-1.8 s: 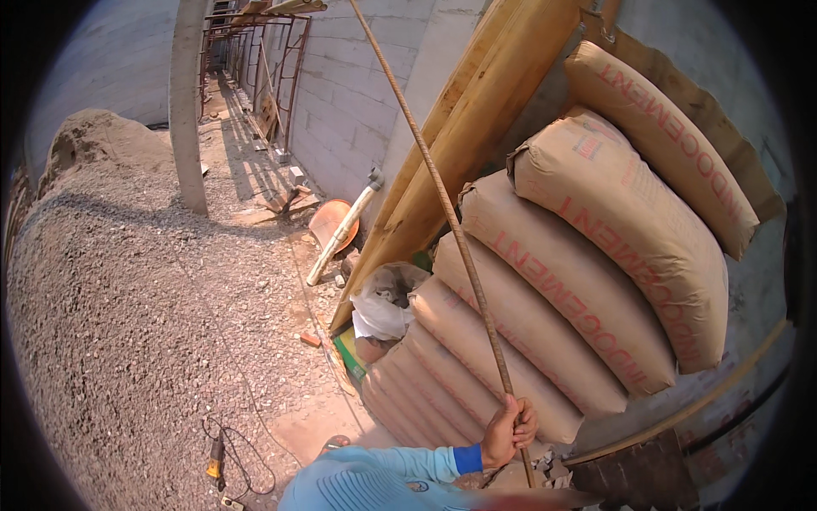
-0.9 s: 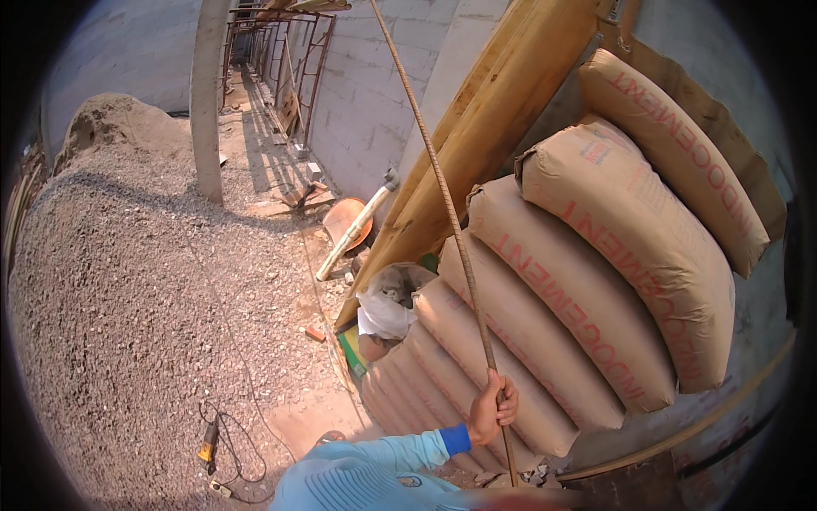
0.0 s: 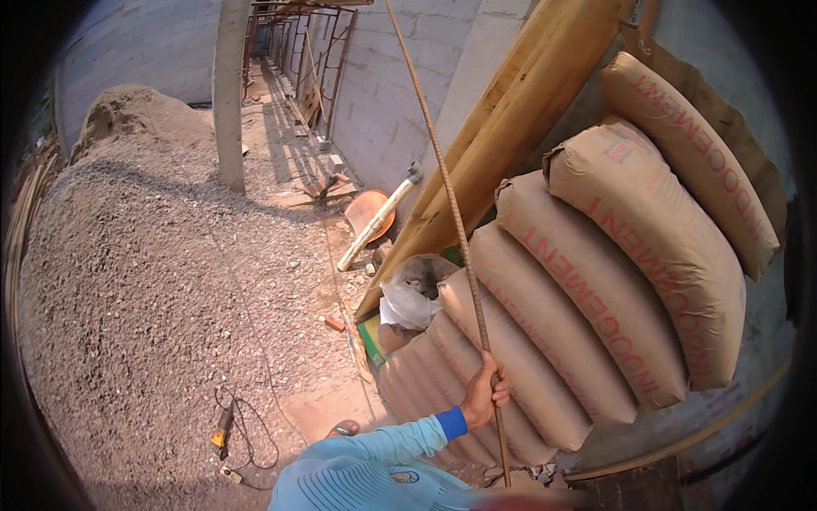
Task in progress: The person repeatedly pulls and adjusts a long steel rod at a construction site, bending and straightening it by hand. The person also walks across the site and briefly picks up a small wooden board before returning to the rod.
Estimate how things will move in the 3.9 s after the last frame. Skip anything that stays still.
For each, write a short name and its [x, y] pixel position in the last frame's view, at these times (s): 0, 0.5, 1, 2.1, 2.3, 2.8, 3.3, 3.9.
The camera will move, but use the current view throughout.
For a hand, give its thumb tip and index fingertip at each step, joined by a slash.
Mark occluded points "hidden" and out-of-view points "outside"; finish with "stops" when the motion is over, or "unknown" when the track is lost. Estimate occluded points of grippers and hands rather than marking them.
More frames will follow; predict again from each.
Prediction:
long ribbed steel rod: [460, 230] [460, 233] [461, 236] [474, 248] [459, 239] stops

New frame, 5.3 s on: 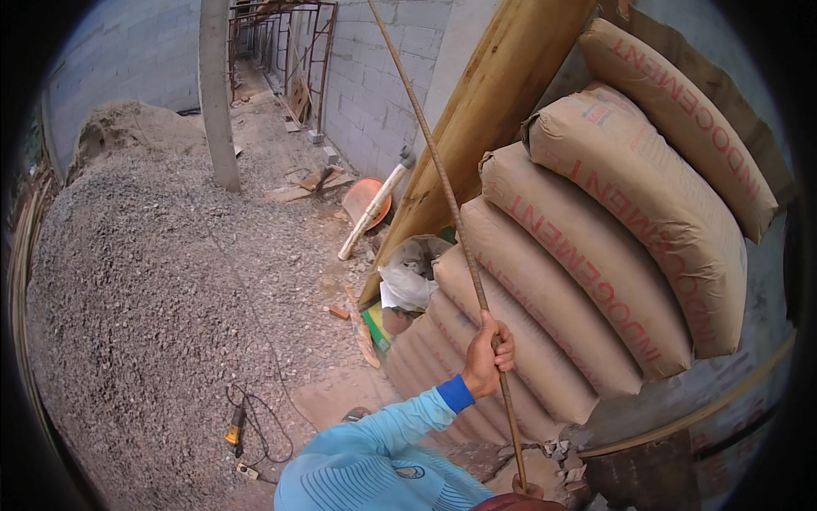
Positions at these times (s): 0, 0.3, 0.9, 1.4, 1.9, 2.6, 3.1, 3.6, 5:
long ribbed steel rod: [461, 230] [446, 223] [423, 230] [427, 232] [413, 228] [449, 239] [449, 243] [455, 229] [460, 221]
left hand: [482, 311]/[503, 338] [472, 316]/[490, 341] [451, 326]/[474, 342] [460, 347]/[479, 364] [447, 351]/[474, 366] [481, 350]/[497, 371] [480, 341]/[498, 365] [489, 343]/[506, 364] [467, 259]/[492, 283]
right hand: [515, 478]/[510, 486] [500, 480]/[499, 487] [483, 467]/[486, 473] [485, 466]/[485, 476] [472, 456]/[476, 468] [505, 450]/[501, 469] [504, 451]/[501, 469] [511, 455]/[509, 462] [519, 422]/[511, 449]

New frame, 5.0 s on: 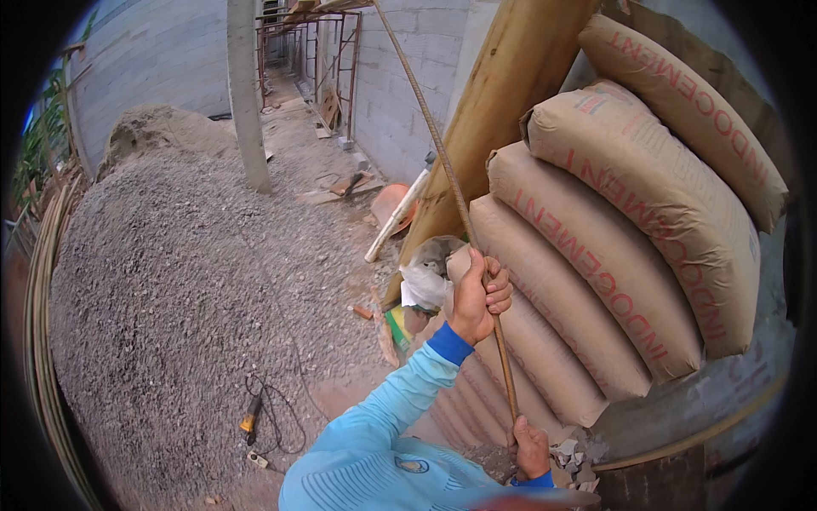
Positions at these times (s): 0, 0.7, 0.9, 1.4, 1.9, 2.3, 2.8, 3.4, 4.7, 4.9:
long ribbed steel rod: [465, 215] [478, 225] [470, 218] [490, 224] [457, 228] [473, 223] [451, 202] [465, 222] [459, 185] [470, 186]
left hand: [470, 250]/[494, 273] [488, 287]/[504, 310] [487, 288]/[502, 310] [500, 280]/[515, 303] [459, 255]/[476, 278] [480, 260]/[497, 283] [451, 214]/[468, 236] [487, 363]/[513, 380] [452, 208]/[467, 239] [463, 212]/[478, 244]
right hand: [521, 419]/[511, 446] [524, 419]/[515, 447] [521, 417]/[512, 443] [534, 414]/[523, 439] [500, 403]/[495, 431] [519, 420]/[509, 443] [503, 373]/[494, 404] [484, 278]/[478, 309] [495, 381]/[481, 405] [506, 383]/[491, 412]

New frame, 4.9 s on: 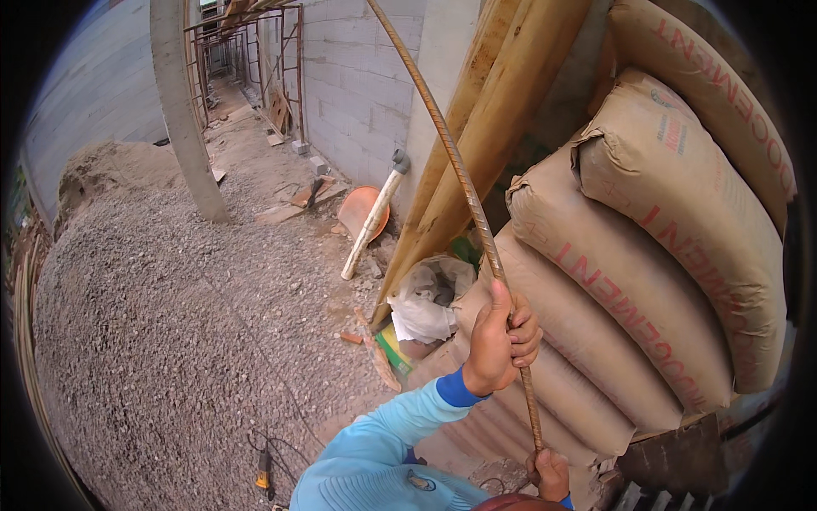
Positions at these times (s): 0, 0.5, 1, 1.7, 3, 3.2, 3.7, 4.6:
long ribbed steel rod: [483, 224] [473, 213] [423, 248] [425, 293] [431, 276] [424, 269] [439, 246] [482, 391]
left hand: [489, 279]/[512, 322] [491, 294]/[513, 336] [440, 330]/[475, 352] [468, 388]/[485, 409] [477, 382]/[495, 401] [473, 387]/[489, 408] [437, 280]/[470, 295] [506, 441]/[511, 472]
right hand: [545, 448]/[529, 470] [542, 451]/[529, 476] [505, 457]/[499, 477] [504, 507]/[505, 500] [512, 505]/[518, 509] [511, 502]/[517, 507] [508, 477]/[514, 485] [522, 510]/[551, 481]

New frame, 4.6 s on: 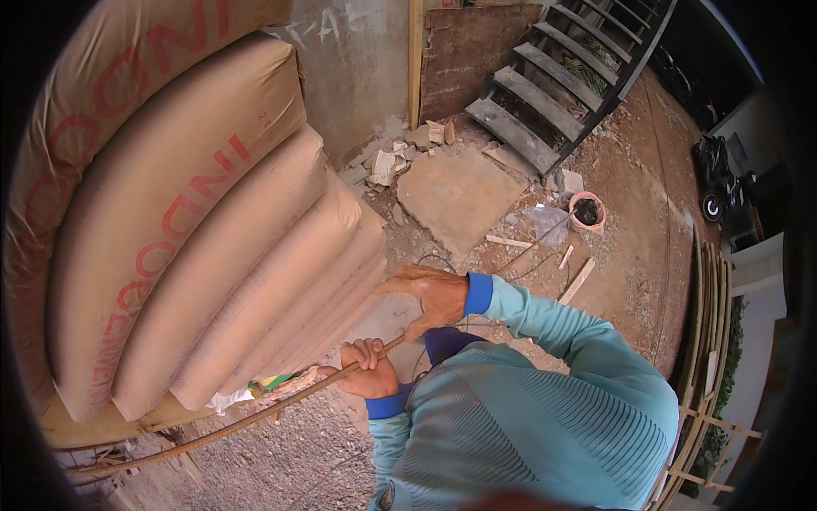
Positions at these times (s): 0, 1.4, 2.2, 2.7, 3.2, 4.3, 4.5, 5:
long ribbed steel rod: [249, 419] [148, 414] [133, 404] [134, 387] [135, 397] [161, 411] [161, 417] [178, 398]
left hand: [317, 367]/[356, 364] [217, 435]/[227, 390] [197, 426]/[221, 413] [210, 404]/[234, 392] [211, 421]/[237, 407] [226, 420]/[248, 405] [233, 418]/[246, 399] outside
right hand: [416, 341]/[387, 297] [399, 319]/[409, 315] [345, 348]/[371, 341] [355, 335]/[380, 328] [350, 355]/[375, 345] [373, 351]/[394, 341] [370, 354]/[390, 345] [355, 366]/[376, 354]

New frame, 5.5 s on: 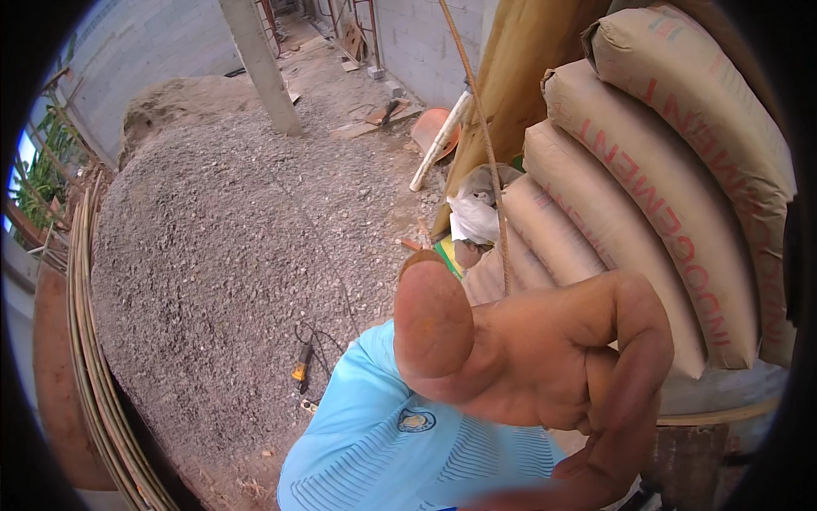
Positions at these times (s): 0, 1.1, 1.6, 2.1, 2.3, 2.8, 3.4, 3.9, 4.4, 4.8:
long ribbed steel rod: [494, 179] [502, 169] [524, 135] [517, 149] [526, 144] [522, 99] [523, 115] [492, 74] [504, 101] [500, 62]
left hand: [356, 238]/[643, 376] [509, 261]/[526, 270] [523, 234]/[538, 273] [521, 233]/[538, 276] [522, 230]/[536, 273] [505, 121]/[525, 161] [529, 231]/[542, 263] [482, 55]/[498, 75] [520, 202]/[545, 221] [493, 80]/[513, 101]
right hand: [497, 352]/[498, 372] [510, 394]/[506, 411] [514, 381]/[510, 397] [523, 403]/[516, 419] [518, 401]/[509, 420] [529, 333]/[513, 366] [544, 321]/[529, 360] [511, 261]/[509, 257] [536, 347]/[526, 361] [524, 227]/[507, 262]

